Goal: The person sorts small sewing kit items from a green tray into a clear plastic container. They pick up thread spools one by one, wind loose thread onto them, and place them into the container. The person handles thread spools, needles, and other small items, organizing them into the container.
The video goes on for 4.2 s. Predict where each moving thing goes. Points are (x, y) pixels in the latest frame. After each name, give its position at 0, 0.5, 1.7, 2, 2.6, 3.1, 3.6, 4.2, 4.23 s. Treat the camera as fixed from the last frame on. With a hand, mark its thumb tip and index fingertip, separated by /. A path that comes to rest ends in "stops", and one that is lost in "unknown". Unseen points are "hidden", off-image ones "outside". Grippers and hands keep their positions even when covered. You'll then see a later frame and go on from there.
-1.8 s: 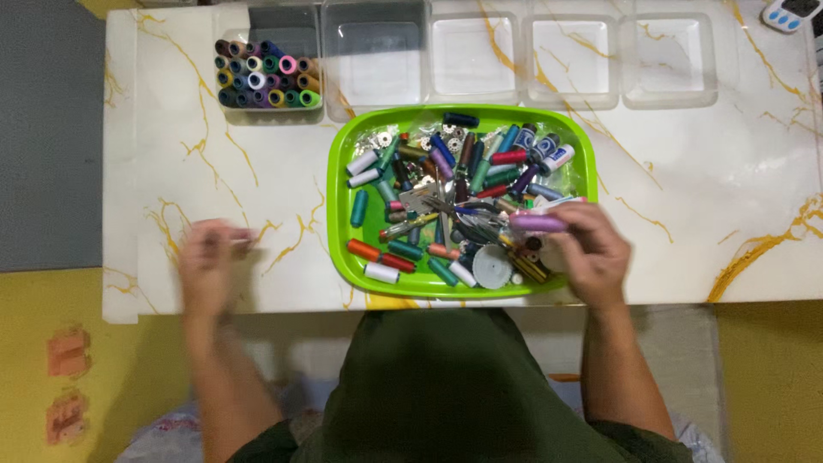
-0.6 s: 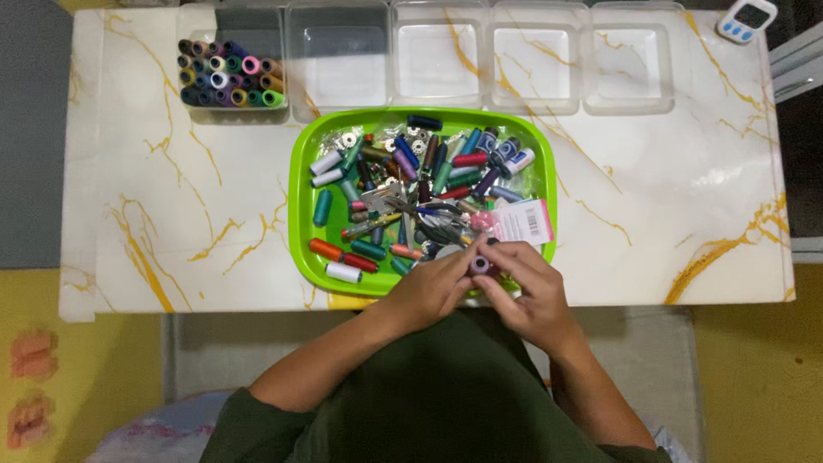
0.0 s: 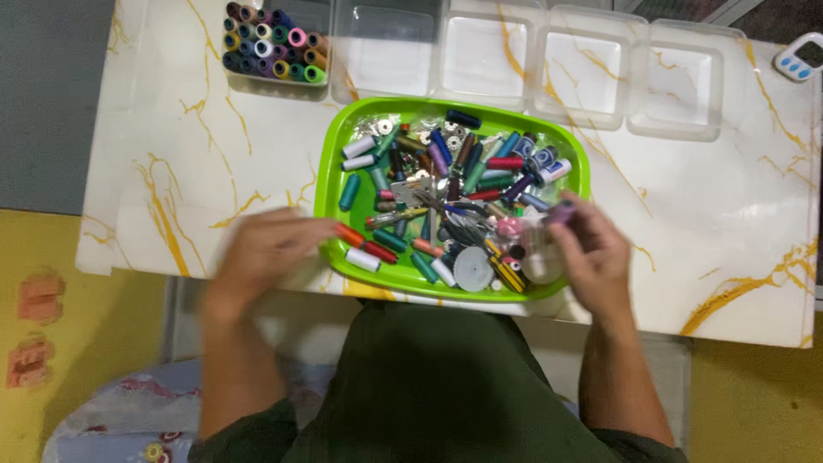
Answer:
light purple thread spool: (561, 213) (636, 181) (589, 187) (489, 253) (497, 261) (461, 297) (463, 285) (466, 261) (457, 277)
left hand: (315, 243)/(324, 234) (131, 250)/(96, 228) (238, 233)/(201, 189) (489, 288)/(502, 216) (470, 279)/(471, 272) (446, 271)/(450, 265) (449, 276)/(451, 271) (449, 265)/(450, 262) (449, 263)/(450, 261)
right hand: (555, 229)/(562, 198) (623, 193)/(632, 177) (582, 206)/(587, 182) (502, 272)/(496, 241) (498, 274)/(496, 257) (473, 297)/(469, 283) (471, 297)/(471, 283) (471, 277)/(471, 268) (467, 285)/(466, 276)

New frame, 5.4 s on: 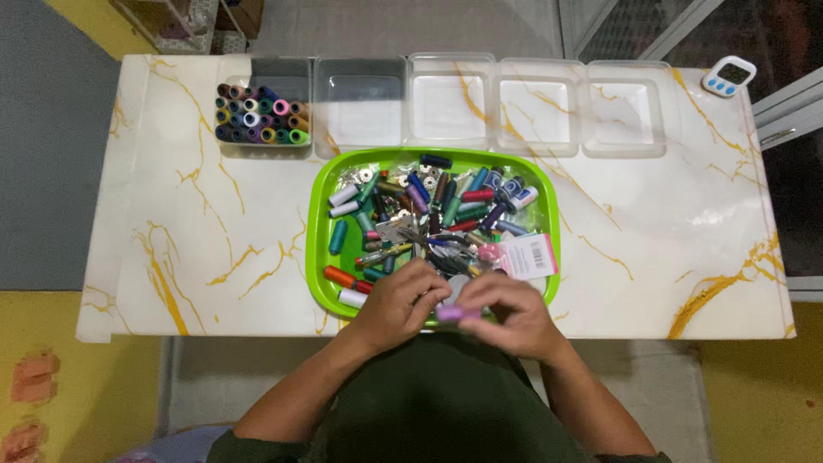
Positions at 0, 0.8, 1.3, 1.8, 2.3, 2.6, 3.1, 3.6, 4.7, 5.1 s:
light purple thread spool: (455, 314) (453, 275) (466, 259) (467, 267) (449, 280) (458, 282) (441, 289) (393, 233) (275, 91) hidden
left hand: (442, 295)/(445, 289) (445, 298)/(446, 291) (440, 298)/(440, 294) (440, 292)/(441, 286) (453, 288)/(453, 273) (443, 285)/(444, 277) (429, 285)/(430, 280) (389, 288)/(389, 278) (334, 294)/(340, 287) (335, 292)/(341, 283)
right hand: (464, 317)/(463, 305) (466, 300)/(465, 289) (471, 279)/(472, 270) (472, 279)/(475, 266) (467, 295)/(468, 279) (464, 295)/(461, 278) (459, 299)/(450, 283) (411, 240)/(408, 221) (280, 104)/(275, 92) (269, 83)/(258, 72)

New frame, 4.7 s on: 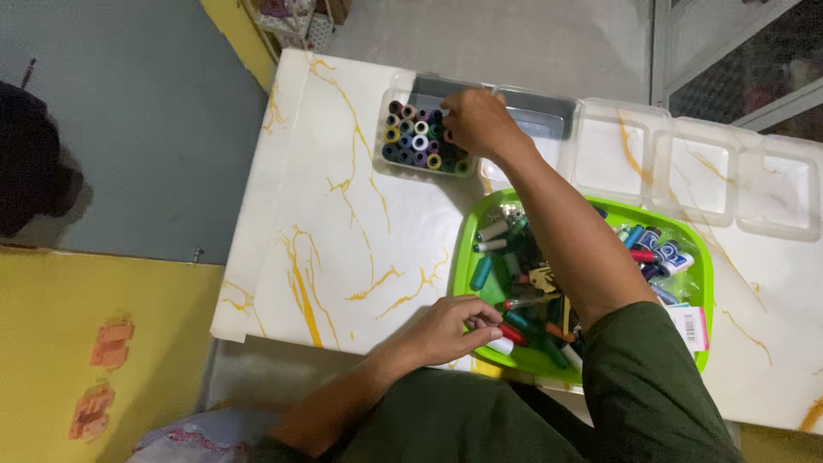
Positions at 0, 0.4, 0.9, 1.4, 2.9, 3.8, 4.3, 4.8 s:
mint green thread spool: (513, 264) (513, 264) (513, 264) (513, 264) (570, 327) (565, 327) (683, 313) (698, 302)
left hand: (498, 334)/(495, 324) (498, 331)/(495, 320) (495, 307)/(491, 300) (508, 272)/(523, 254) (583, 358)/(580, 308) (566, 323)/(562, 326) (247, 257)/(247, 253) (299, 275)/(280, 259)
right hand: (448, 126)/(442, 113) (458, 109)/(448, 97) (587, 308)/(591, 301) (622, 354)/(624, 347) (603, 349)/(607, 322) (597, 345)/(598, 321) (704, 329)/(714, 309) (718, 321)/(739, 306)

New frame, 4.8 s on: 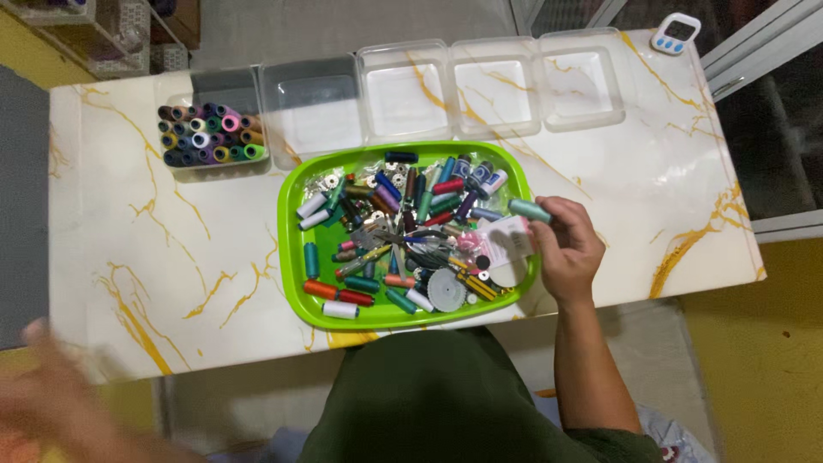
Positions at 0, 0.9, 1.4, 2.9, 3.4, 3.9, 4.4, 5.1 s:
mint green thread spool: (529, 210) (493, 243) (535, 197) (464, 252) (540, 213) (496, 223) (462, 267) (450, 283)
left hand: (100, 308)/(65, 298) (432, 278)/(443, 267) (143, 338)/(138, 327) (385, 298)/(381, 232) (227, 278)/(234, 270) (175, 309)/(135, 285) (438, 289)/(445, 275) (436, 297)/(438, 291)
right hand: (536, 222)/(545, 202) (489, 255)/(490, 229) (526, 210)/(531, 187) (466, 271)/(460, 239) (536, 231)/(537, 207) (490, 243)/(489, 217) (468, 285)/(460, 258) (452, 301)/(451, 286)

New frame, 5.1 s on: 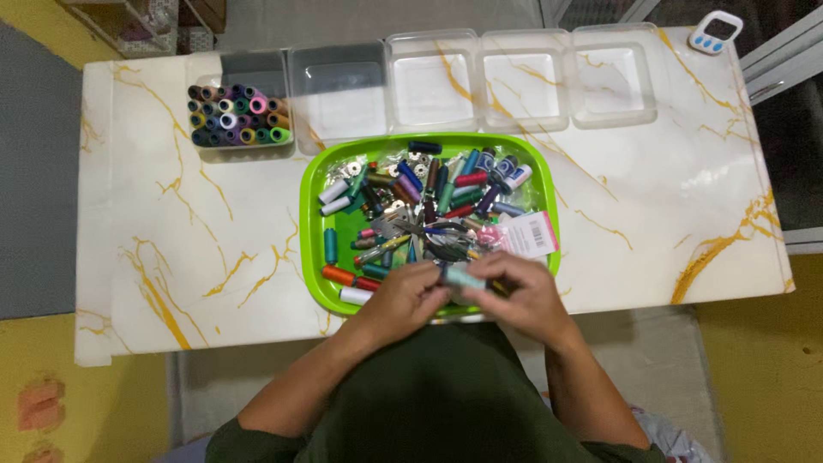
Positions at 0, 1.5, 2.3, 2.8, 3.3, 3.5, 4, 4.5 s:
mint green thread spool: (464, 278) (460, 301) (458, 273) (455, 279) (447, 285) (468, 254) (478, 244) (469, 246)
left hand: (451, 290)/(452, 283) (445, 298)/(449, 293) (445, 297)/(448, 295) (444, 304)/(447, 299) (437, 285)/(443, 280) (436, 288)/(437, 285) (409, 263)/(399, 228) (446, 289)/(449, 281)
right hand: (467, 294)/(466, 279) (466, 312)/(465, 299) (466, 296)/(468, 286) (465, 297)/(467, 287) (460, 295)/(450, 266) (471, 267)/(463, 242) (482, 261)/(476, 234) (476, 269)/(476, 251)

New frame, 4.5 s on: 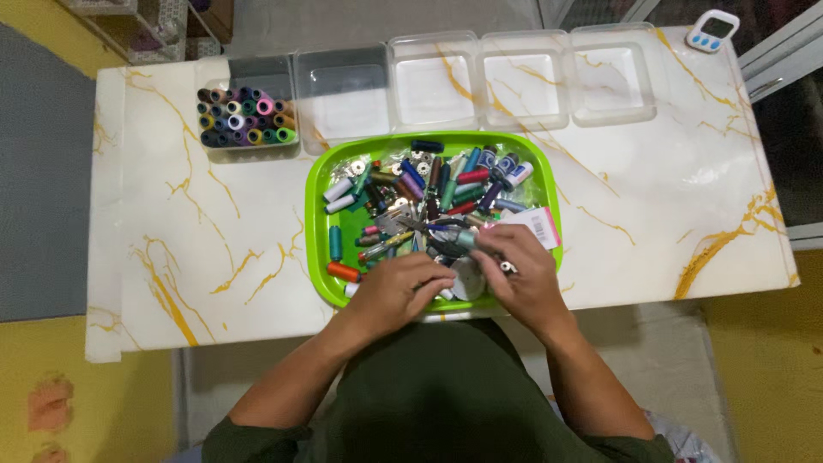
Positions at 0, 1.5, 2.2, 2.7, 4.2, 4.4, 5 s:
mint green thread spool: (468, 239) (445, 261) (440, 267) (423, 264) (282, 90) stops
left hand: (445, 283)/(448, 275) (440, 276)/(447, 268) (432, 280)/(437, 254) (417, 277)/(419, 255) (351, 279)/(350, 259) (353, 280)/(352, 259) (351, 266)/(353, 254)
right hand: (475, 262)/(475, 244) (453, 281)/(457, 265) (451, 281)/(448, 257) (435, 276)/(430, 253) (277, 93)/(274, 84) (279, 83)/(269, 75) (436, 214)/(434, 204)

